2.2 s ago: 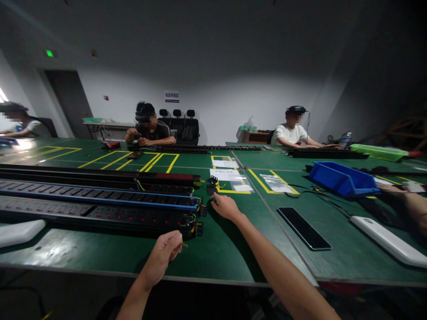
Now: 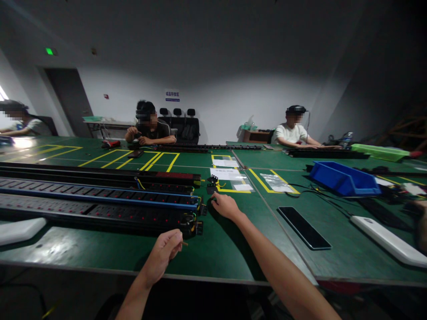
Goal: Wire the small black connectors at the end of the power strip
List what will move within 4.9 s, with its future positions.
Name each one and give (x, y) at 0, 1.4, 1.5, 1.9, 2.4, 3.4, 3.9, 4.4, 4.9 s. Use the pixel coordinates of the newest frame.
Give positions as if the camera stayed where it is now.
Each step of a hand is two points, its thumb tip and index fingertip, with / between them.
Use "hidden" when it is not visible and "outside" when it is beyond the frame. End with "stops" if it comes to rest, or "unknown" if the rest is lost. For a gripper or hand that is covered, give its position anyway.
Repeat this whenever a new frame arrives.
left hand: (182, 232)/(175, 249) (182, 232)/(176, 250) (182, 233)/(176, 250) (182, 232)/(175, 250) (182, 232)/(179, 241) (181, 231)/(180, 247) stops

